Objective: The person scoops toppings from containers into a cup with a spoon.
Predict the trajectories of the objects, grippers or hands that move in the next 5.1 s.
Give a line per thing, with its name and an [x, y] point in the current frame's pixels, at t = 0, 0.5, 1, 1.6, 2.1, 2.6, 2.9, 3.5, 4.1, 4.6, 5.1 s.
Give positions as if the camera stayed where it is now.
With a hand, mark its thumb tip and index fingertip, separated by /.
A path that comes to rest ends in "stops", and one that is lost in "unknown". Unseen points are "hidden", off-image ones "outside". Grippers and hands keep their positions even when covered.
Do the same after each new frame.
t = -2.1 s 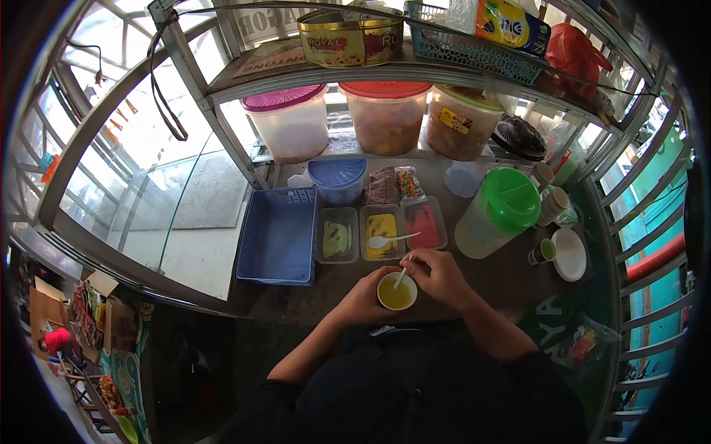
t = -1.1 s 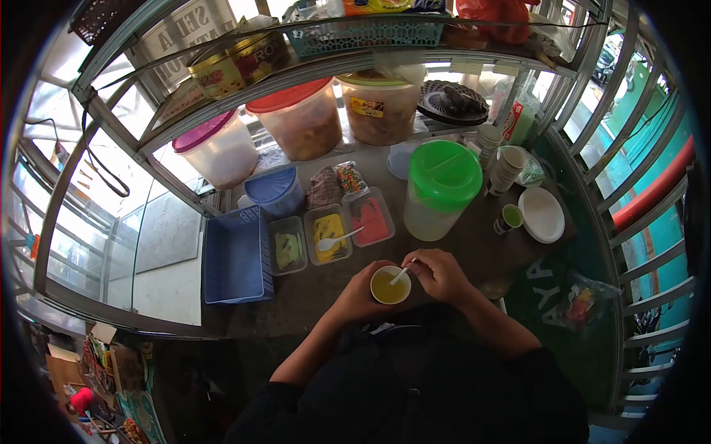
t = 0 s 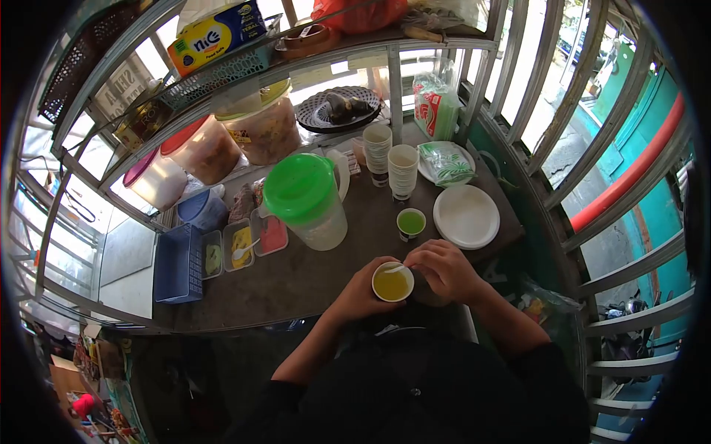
paper cup of yellow drink: [392, 282] [411, 274] [399, 278] [366, 285] [380, 280] [388, 280] [392, 291] [368, 291] [344, 280] [313, 277] [255, 267]
white plastic spoon: [398, 269] [427, 277] [404, 280] [369, 283] [387, 279] [398, 283] [388, 283] [367, 284] [335, 280] [301, 273] [239, 265]
left hand: [402, 303]/[396, 262] [423, 294]/[417, 253] [413, 300]/[405, 256] [384, 304]/[368, 263] [396, 301]/[382, 257] [404, 301]/[391, 257] [409, 309]/[397, 264] [388, 307]/[368, 266] [363, 299]/[341, 257] [329, 296]/[312, 253] [270, 286]/[255, 244]
right hand: [417, 270]/[410, 264] [435, 279]/[433, 272] [416, 281]/[407, 277] [377, 283]/[369, 281] [398, 279]/[389, 272] [409, 282]/[400, 278] [399, 286]/[389, 278] [377, 281]/[366, 280] [346, 277]/[336, 274] [314, 271]/[304, 267] [253, 265]/[242, 263]

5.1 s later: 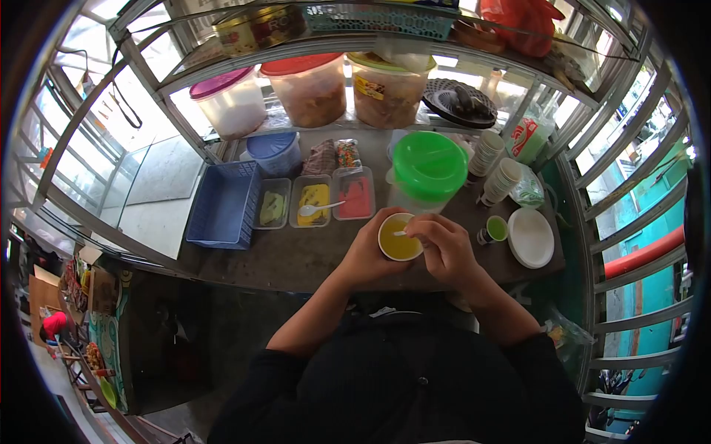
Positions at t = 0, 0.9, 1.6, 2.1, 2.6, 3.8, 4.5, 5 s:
paper cup of yellow drink: [400, 238] [319, 220] [296, 207] [292, 207] [294, 209] [318, 221] stops
white plastic spoon: [401, 233] [307, 218] [286, 188] [288, 198] [286, 211] [306, 210] [303, 220] [303, 212]
left hand: [414, 262]/[406, 212] [329, 242]/[321, 196] [310, 228]/[296, 187] [307, 226]/[292, 186] [309, 229]/[299, 186] [329, 243]/[326, 197] stops
right hand: [418, 236]/[412, 231] [320, 218]/[309, 213] [298, 178]/[286, 176] [293, 190]/[289, 185] [297, 218]/[285, 207] [322, 212]/[307, 205] [316, 221]/[302, 216] [318, 215]/[305, 209]

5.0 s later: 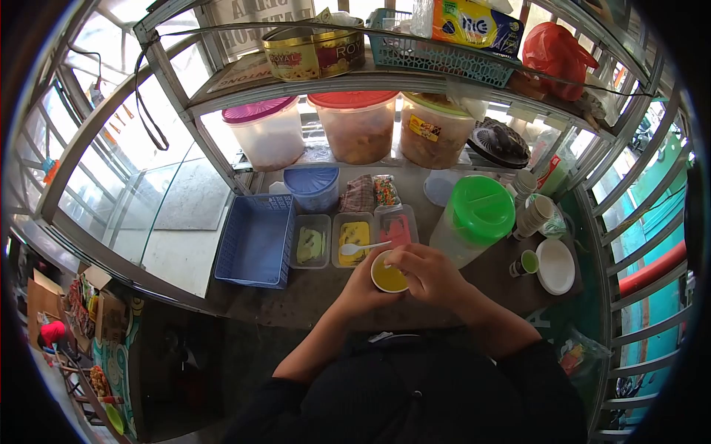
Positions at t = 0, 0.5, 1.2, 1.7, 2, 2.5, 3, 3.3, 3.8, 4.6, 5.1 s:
paper cup of yellow drink: [390, 272] [390, 270] [391, 272] [392, 271] [395, 275] [392, 272] [389, 272] [389, 271] [387, 272] [389, 278] [400, 283]
white plastic spoon: [388, 265] [393, 264] [391, 263] [398, 262] [394, 264] [399, 266] [393, 274] [395, 271] [392, 271] [394, 270] [410, 270]
left hand: [403, 295]/[394, 246] [402, 294]/[392, 246] [403, 296]/[393, 248] [402, 294]/[392, 246] [405, 297]/[396, 248] [403, 295]/[392, 246] [402, 296]/[391, 247] [401, 295]/[392, 247] [400, 295]/[388, 248] [402, 302]/[390, 254] [413, 306]/[401, 259]
right hand: [401, 268]/[391, 263] [408, 265]/[394, 258] [405, 264]/[394, 260] [412, 258]/[401, 254] [410, 263]/[399, 257] [412, 263]/[402, 259] [404, 272]/[392, 266] [405, 269]/[396, 262] [402, 269]/[397, 264] [413, 263]/[404, 260] [427, 262]/[420, 258]

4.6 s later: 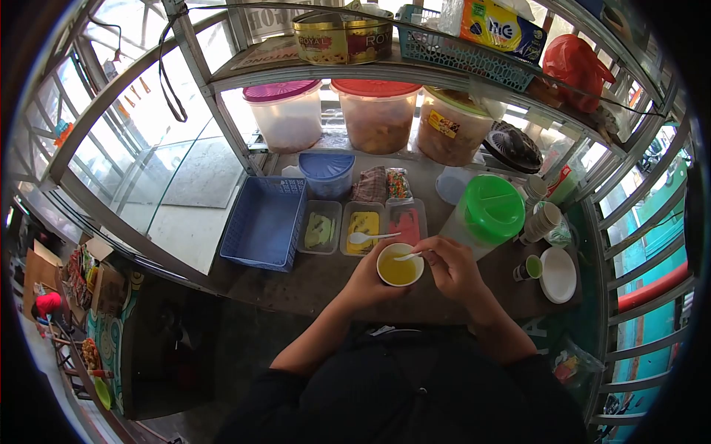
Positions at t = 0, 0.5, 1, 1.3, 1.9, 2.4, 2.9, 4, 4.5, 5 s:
paper cup of yellow drink: [400, 265] [410, 271] [449, 274] [488, 268] [517, 271] [515, 281] [512, 286] [504, 285] [503, 284] [493, 282]
white plastic spoon: [408, 256] [423, 258] [466, 270] [511, 266] [535, 268] [536, 272] [531, 278] [524, 283] [522, 275] [507, 268]
left hand: [411, 291]/[402, 241] [422, 295]/[413, 248] [461, 297]/[451, 252] [499, 290]/[489, 248] [527, 288]/[515, 251] [527, 298]/[513, 260] [526, 301]/[510, 265] [519, 299]/[502, 264] [515, 296]/[500, 264] [504, 293]/[489, 263]
right hand: [426, 252]/[418, 248] [440, 251]/[433, 247] [475, 270]/[471, 264] [519, 266]/[517, 261] [543, 268]/[540, 265] [543, 264]/[541, 263] [534, 272]/[532, 270] [527, 280]/[525, 280] [533, 270]/[531, 269] [522, 253]/[517, 252]

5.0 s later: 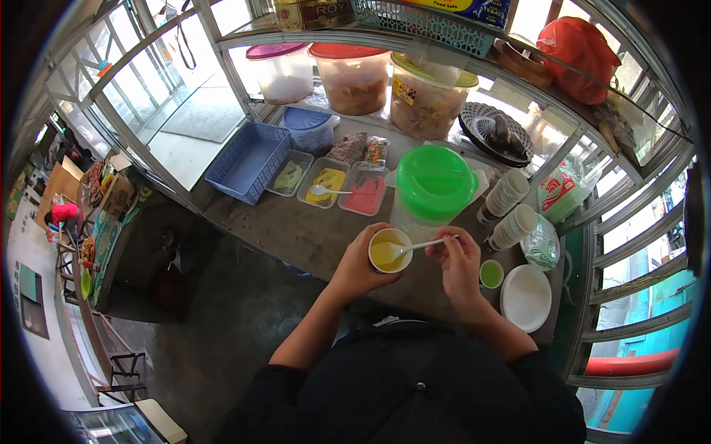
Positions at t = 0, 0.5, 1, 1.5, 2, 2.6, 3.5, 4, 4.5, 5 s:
paper cup of yellow drink: [390, 251] [374, 235] [323, 223] [286, 220] [288, 220] [289, 221] [289, 220] [288, 220] [287, 220] [294, 215]
white plastic spoon: [421, 245] [409, 221] [342, 220] [300, 213] [300, 218] [302, 219] [302, 219] [301, 218] [300, 218] [307, 214]
white plastic spoon: [329, 191] [329, 191] [329, 191] [329, 191] [335, 188] [332, 180] [332, 173] [331, 190] [329, 193] [316, 189]
left hand: [404, 270]/[390, 227] [388, 258]/[379, 214] [331, 243]/[330, 206] [296, 233]/[289, 208] [296, 233]/[289, 207] [297, 232]/[288, 209] [295, 232]/[289, 208] [295, 232]/[288, 207] [293, 232]/[288, 207] [300, 229]/[295, 203]
right hand: [446, 235]/[439, 231] [445, 226]/[440, 218] [383, 202]/[378, 197] [347, 206]/[355, 198] [355, 179]/[369, 180] [350, 175]/[352, 182] [342, 175]/[345, 173] [338, 189]/[342, 192] [337, 196]/[340, 195] [326, 192]/[329, 191]

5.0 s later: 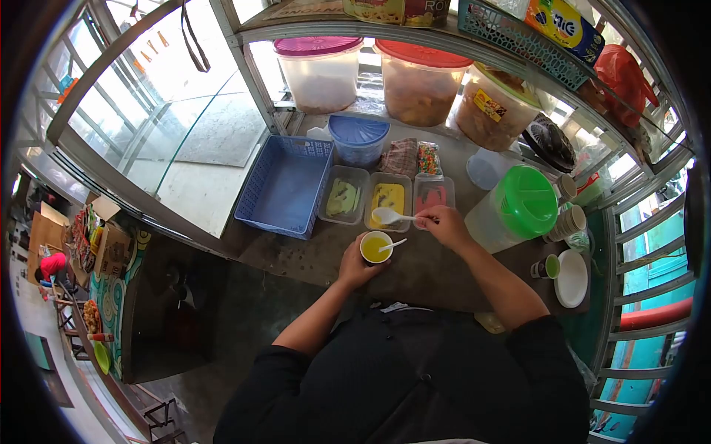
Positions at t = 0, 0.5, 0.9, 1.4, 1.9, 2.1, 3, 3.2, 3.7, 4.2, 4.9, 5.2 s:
white plastic spoon: [400, 216] [404, 233] [406, 229] [410, 232] [406, 227] [411, 209] [406, 216] [408, 234] [410, 236] [407, 236] [407, 220] [404, 221]
right hand: [418, 221]/[417, 217] [420, 235]/[421, 230] [423, 230]/[424, 227] [429, 231]/[430, 229] [425, 229]/[427, 225] [427, 214]/[427, 212] [424, 219]/[422, 217] [427, 234]/[424, 229] [430, 234]/[429, 231] [425, 234]/[425, 229] [431, 223]/[426, 207] [537, 223]/[537, 214]

